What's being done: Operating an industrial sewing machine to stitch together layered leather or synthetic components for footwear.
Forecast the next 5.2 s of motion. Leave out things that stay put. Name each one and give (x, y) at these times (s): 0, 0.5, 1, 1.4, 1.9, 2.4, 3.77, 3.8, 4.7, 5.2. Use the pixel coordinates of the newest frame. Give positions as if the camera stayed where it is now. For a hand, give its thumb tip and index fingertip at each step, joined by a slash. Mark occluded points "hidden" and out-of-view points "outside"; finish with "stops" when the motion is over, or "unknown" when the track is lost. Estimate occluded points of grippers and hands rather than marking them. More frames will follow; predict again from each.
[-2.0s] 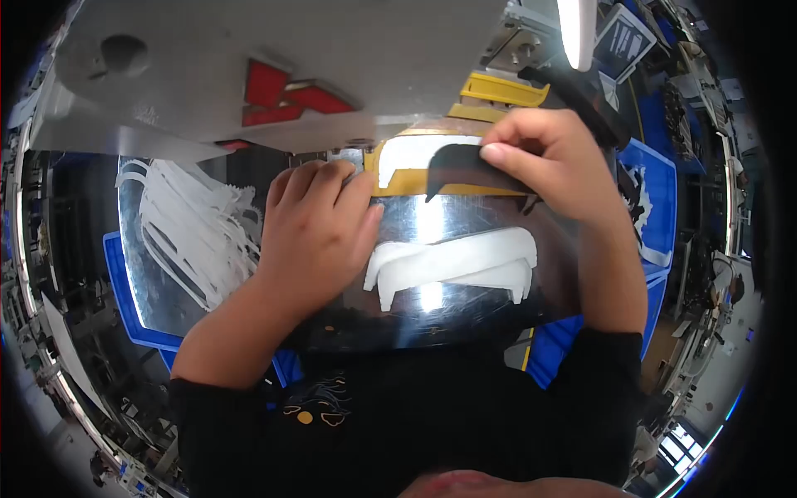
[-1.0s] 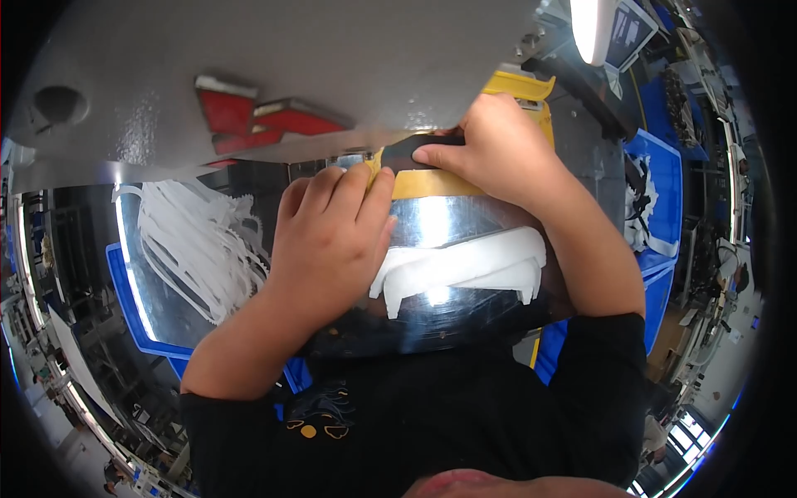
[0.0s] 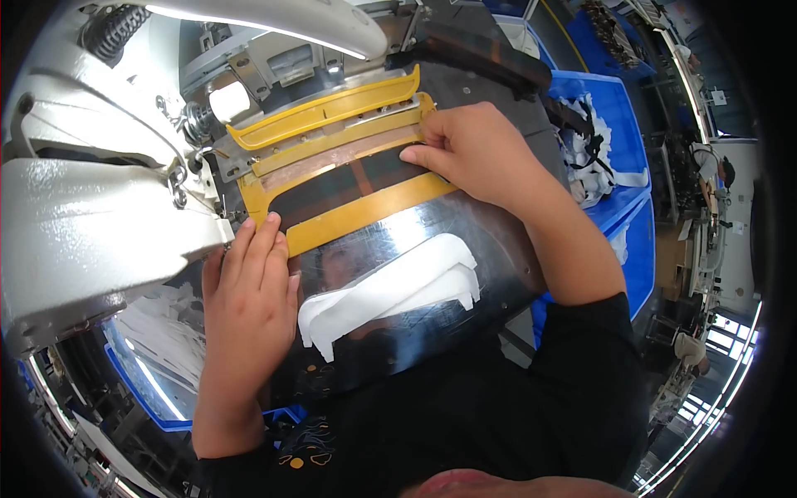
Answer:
yellow hinged sewing template: (342, 168) (342, 168) (342, 168) (342, 168) (346, 166) (346, 182) (285, 221) (286, 220) (312, 198) (319, 167)
left hand: (284, 279)/(276, 240) (278, 281)/(269, 244) (290, 282)/(265, 245) (307, 294)/(277, 245) (314, 300)/(291, 248) (315, 295)/(294, 246) (328, 299)/(302, 242) (328, 299)/(302, 243) (359, 318)/(328, 246) (348, 311)/(314, 242)
right hand: (407, 158)/(435, 156) (455, 178)/(452, 155) (474, 185)/(446, 179) (487, 183)/(450, 174) (448, 122)/(434, 113) (452, 172)/(436, 157) (371, 246)/(347, 220) (371, 248)/(347, 223) (368, 250)/(352, 224) (374, 203)/(361, 183)

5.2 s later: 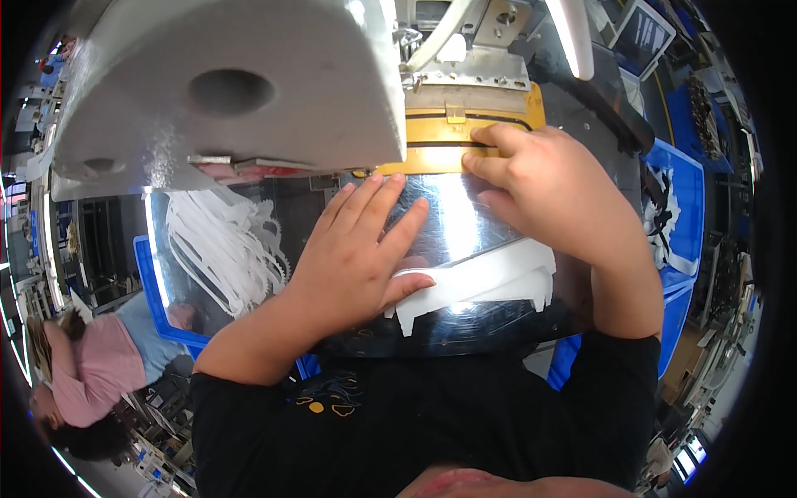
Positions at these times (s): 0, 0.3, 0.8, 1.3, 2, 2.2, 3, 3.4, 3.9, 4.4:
yellow hinged sewing template: (448, 141) (455, 125) (459, 122) (480, 126) (429, 139) (406, 137) (383, 137) (380, 131) (372, 128) (369, 130)
left hand: (424, 280)/(420, 205) (415, 260)/(399, 189) (408, 251)/(384, 183) (408, 247)/(382, 179) (378, 237)/(360, 166) (374, 233)/(359, 161) (365, 237)/(357, 162) (369, 239)/(349, 157) (373, 223)/(335, 148) (373, 228)/(336, 148)
right hand: (489, 191)/(483, 169) (490, 177)/(480, 150) (488, 175)/(478, 148) (483, 179)/(473, 154) (463, 184)/(448, 167) (469, 183)/(456, 159) (434, 214)/(411, 174) (417, 228)/(396, 192) stops

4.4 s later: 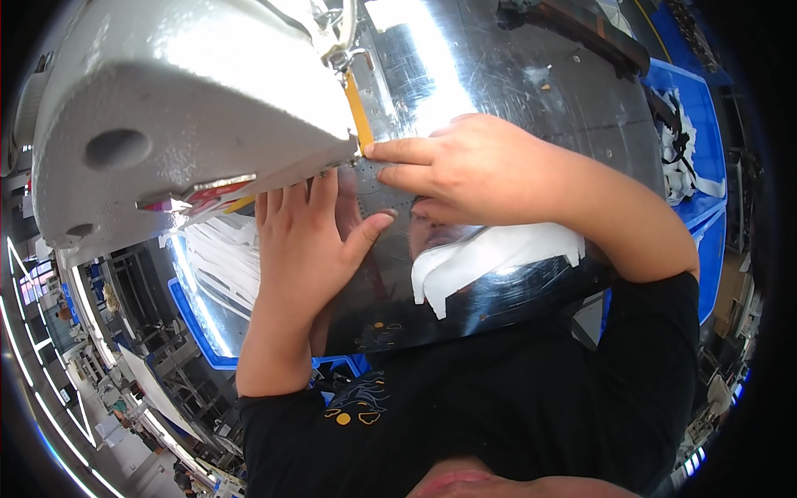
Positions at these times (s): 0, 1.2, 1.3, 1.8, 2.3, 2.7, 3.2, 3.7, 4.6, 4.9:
yellow hinged sewing template: (359, 122) (361, 175) (363, 174) (370, 163) (374, 160) (428, 144) (469, 118) (459, 115) stops
dark striped fabric piece: hidden hidden hidden hidden hidden hidden (478, 125) (469, 129) (471, 125) (474, 164)
left hand: (386, 218)/(328, 149) (413, 262)/(376, 185) (417, 263)/(385, 184) (428, 269)/(400, 182) (408, 252)/(389, 194) (409, 253)/(392, 198) (412, 251)/(398, 196) (405, 251)/(391, 196) (411, 245)/(388, 189) (421, 234)/(377, 161)
right hand: (430, 201)/(401, 173) (443, 227)/(454, 210) (445, 225)/(461, 209) (448, 186)/(465, 167) (421, 162)/(425, 137) (493, 139)/(498, 124) (549, 63)/(533, 37) (519, 186)/(537, 169) (539, 117)/(547, 98) (577, 163)/(584, 144)

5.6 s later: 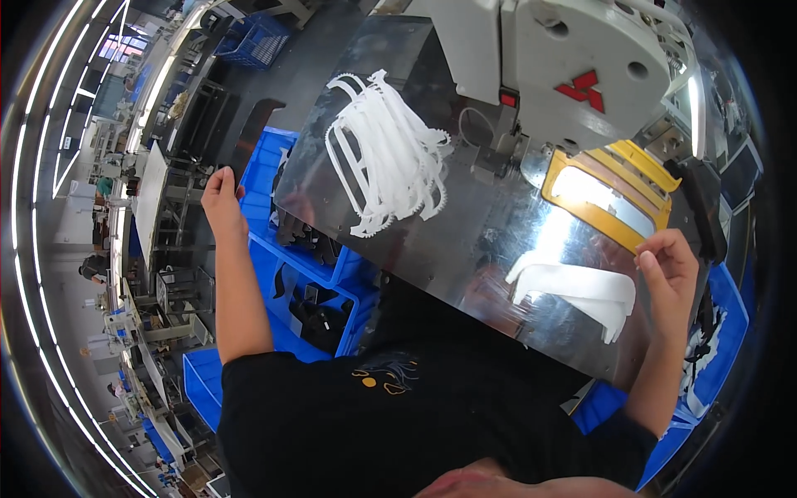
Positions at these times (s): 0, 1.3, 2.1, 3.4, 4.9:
white notched reinforcement strip: hidden (349, 169) (375, 115) (619, 191) (617, 196)
left hand: (225, 169)/(229, 165) (337, 129)/(325, 135) (355, 116)/(370, 95) (526, 234)/(548, 176) (523, 228)/(542, 185)

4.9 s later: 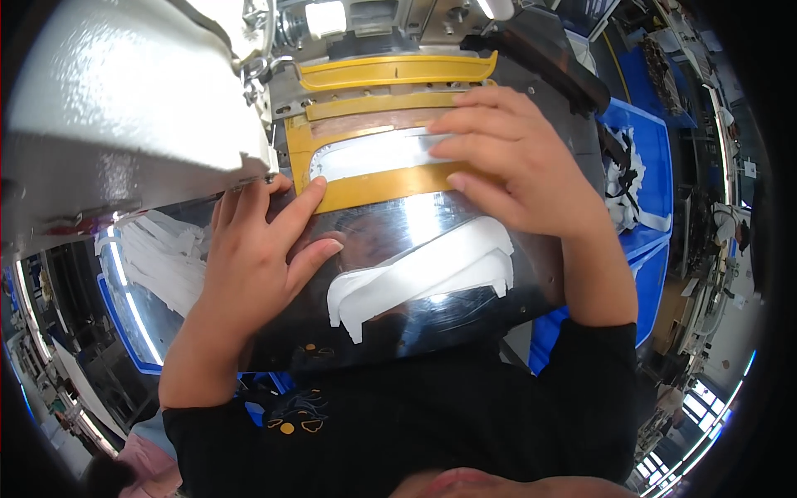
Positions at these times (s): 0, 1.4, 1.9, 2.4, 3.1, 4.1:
white curved lining piece: hidden (406, 274) (390, 265) (402, 271) (389, 270) (376, 152)
stack of white lining pieces: (423, 271) (423, 271) (414, 289) (424, 288) (416, 296) (413, 277)
left hand: (324, 243)/(311, 184) (335, 236)/(318, 187) (344, 242)/(325, 193) (358, 277)/(354, 225) (355, 265)/(340, 263) (342, 246)/(323, 194)
right hand: (459, 175)/(446, 152) (414, 271)/(409, 258) (402, 290)/(407, 264) (398, 269)/(430, 251) (396, 279)/(395, 255) (373, 146)/(378, 134)

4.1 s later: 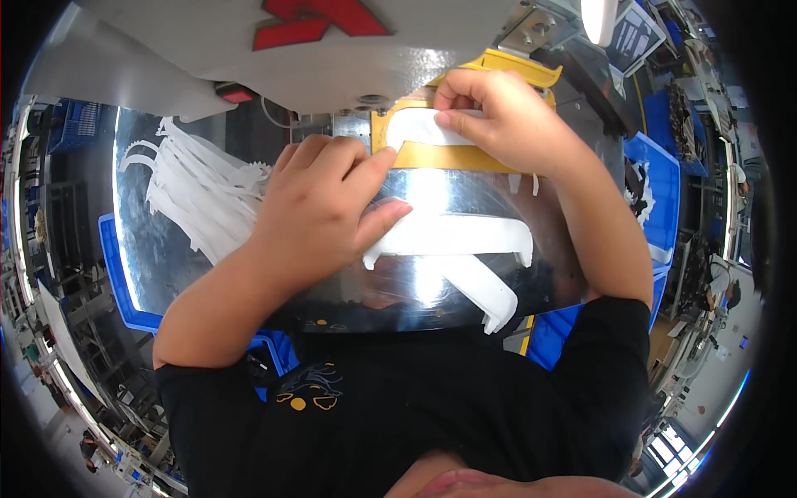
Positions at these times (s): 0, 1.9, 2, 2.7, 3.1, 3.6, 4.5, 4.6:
dark striped fabric piece: hidden hidden hidden (576, 66) (579, 77) (455, 136) (429, 130) (430, 131)
white curved lining piece: (442, 128) (459, 133) (456, 132) (467, 130) (467, 130) (467, 130) hidden hidden
left hand: (397, 209)/(391, 154) (380, 226)/(366, 158) (378, 227)/(364, 159) (396, 257)/(394, 218) (396, 246)/(392, 206) (386, 196)/(374, 150) (389, 211)/(385, 151) (389, 210)/(385, 149)
right hand: (440, 123)/(444, 114) (546, 179)/(540, 165) (546, 177)/(539, 162) (574, 60)/(583, 47) (589, 59)/(594, 53) (450, 123)/(458, 121) (421, 125)/(431, 114) (421, 129)/(433, 116)

